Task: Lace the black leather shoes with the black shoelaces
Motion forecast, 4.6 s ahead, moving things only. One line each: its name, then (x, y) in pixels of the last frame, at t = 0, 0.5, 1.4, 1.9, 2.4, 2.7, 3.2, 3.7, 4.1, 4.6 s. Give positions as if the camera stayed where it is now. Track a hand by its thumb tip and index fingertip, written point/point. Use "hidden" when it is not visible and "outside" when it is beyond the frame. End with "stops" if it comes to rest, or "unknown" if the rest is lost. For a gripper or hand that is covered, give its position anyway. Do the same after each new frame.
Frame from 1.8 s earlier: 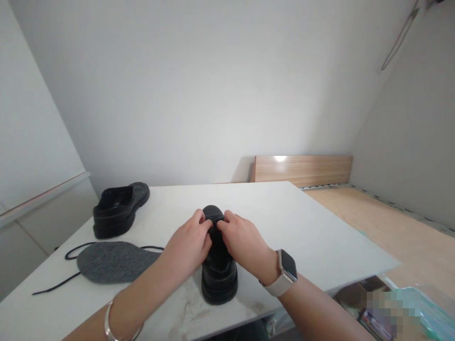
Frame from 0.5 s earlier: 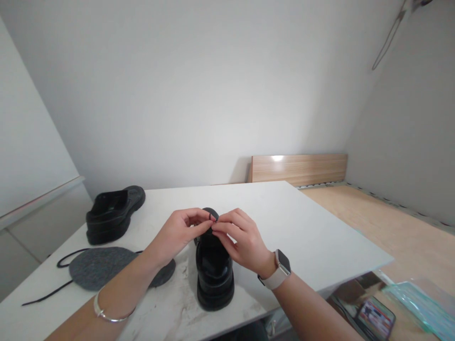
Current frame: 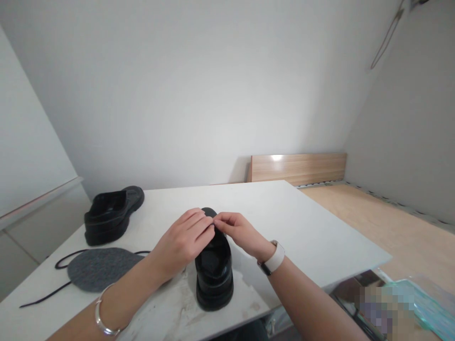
left hand: (212, 230)/(215, 234) (209, 232)/(215, 234) (192, 233)/(193, 236) (215, 221)/(216, 213) (211, 220)/(210, 220) (216, 227)/(215, 229) (213, 223)/(213, 228) (211, 230)/(214, 228) (209, 224)/(214, 231) (209, 226)/(214, 228)
right hand: (212, 221)/(212, 230) (213, 229)/(212, 227) (232, 211)/(238, 211) (211, 219)/(209, 220) (228, 214)/(229, 213) (215, 221)/(210, 222) (217, 225)/(211, 224) (219, 230)/(215, 229) (214, 223)/(209, 227) (215, 224)/(213, 225)

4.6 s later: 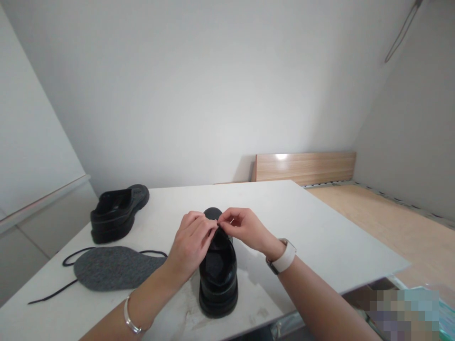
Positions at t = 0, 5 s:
black shoelace: (218, 224) (282, 196)
left hand: (214, 227)/(219, 229) (122, 264)/(123, 247)
right hand: (220, 226)/(218, 226) (293, 226)/(287, 215)

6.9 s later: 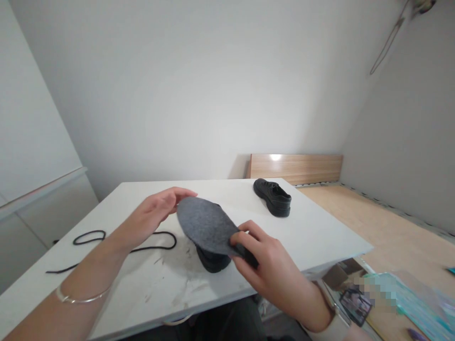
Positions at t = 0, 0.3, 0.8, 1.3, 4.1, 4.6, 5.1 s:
black leather shoe: (210, 252) (209, 238) (207, 236) (207, 237) (203, 246) (205, 234) (205, 234)
gray felt insole: (215, 230) (239, 234) (236, 223) (210, 225) hidden hidden hidden
black shoelace: (100, 241) (100, 241) (100, 241) (100, 241) (100, 241) (94, 250) (100, 244)
left hand: (183, 202)/(193, 200) (206, 218)/(209, 215) (200, 197)/(202, 202) (200, 199)/(203, 203) (200, 215)/(212, 216) (72, 264)/(75, 260) (85, 257)/(85, 257)
right hand: (234, 255)/(230, 252) (246, 262)/(238, 250) (244, 237)/(245, 241) (225, 229)/(232, 236) (206, 239)/(205, 243) (126, 249)/(121, 256) (109, 237)/(111, 236)

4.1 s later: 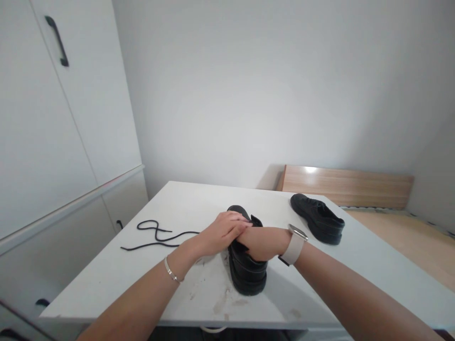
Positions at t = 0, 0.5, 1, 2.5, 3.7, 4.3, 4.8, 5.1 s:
black leather shoe: (246, 258) (248, 245) stops
black shoelace: (158, 237) (158, 237) (157, 232) (212, 239) stops
left hand: (249, 225)/(257, 228) (139, 244)/(140, 241) (151, 242)/(150, 241) (230, 209)/(228, 210) (232, 225)/(226, 227) (231, 227)/(226, 228) (235, 222)/(231, 225) (235, 222)/(231, 225)
right hand: (248, 250)/(248, 255) (182, 243)/(178, 248) (165, 228)/(166, 227) (261, 215)/(261, 218) (253, 217)/(255, 220) stops

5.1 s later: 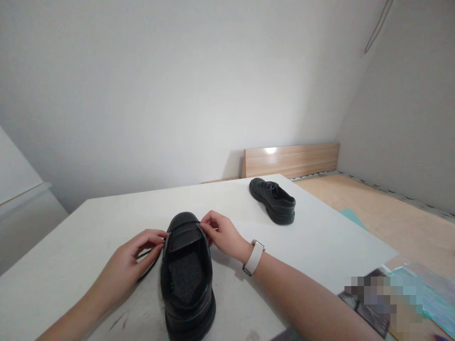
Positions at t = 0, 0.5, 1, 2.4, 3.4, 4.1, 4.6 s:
black shoelace: (149, 269) (150, 267) (149, 267) (132, 298) (148, 251) (153, 249) (128, 198)
left hand: (166, 245)/(166, 247) (165, 246)/(167, 243) (166, 242)/(168, 237) (173, 232)/(175, 238) (163, 230)/(158, 234) (169, 228)/(159, 236) (180, 217)/(181, 212)
right hand: (199, 224)/(201, 228) (199, 224)/(201, 228) (203, 227)/(200, 228) (192, 223)/(189, 228) (171, 222)/(174, 221) (163, 231)/(163, 230) (120, 73)/(108, 87)

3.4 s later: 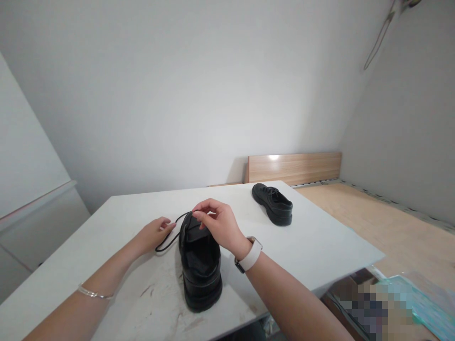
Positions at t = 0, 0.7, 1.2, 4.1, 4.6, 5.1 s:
black shoelace: (171, 237) (174, 236) (185, 190) (199, 223) (176, 244) (180, 249)
left hand: (181, 222)/(175, 226) (183, 222)/(175, 228) (196, 212)/(195, 208) (114, 195)/(105, 204) (180, 231)/(182, 232) (184, 231)/(183, 235)
right hand: (193, 213)/(194, 213) (187, 219)/(186, 219) (191, 127)/(182, 132) (265, 192)/(264, 193) (216, 223)/(216, 225) (214, 224)/(213, 227)

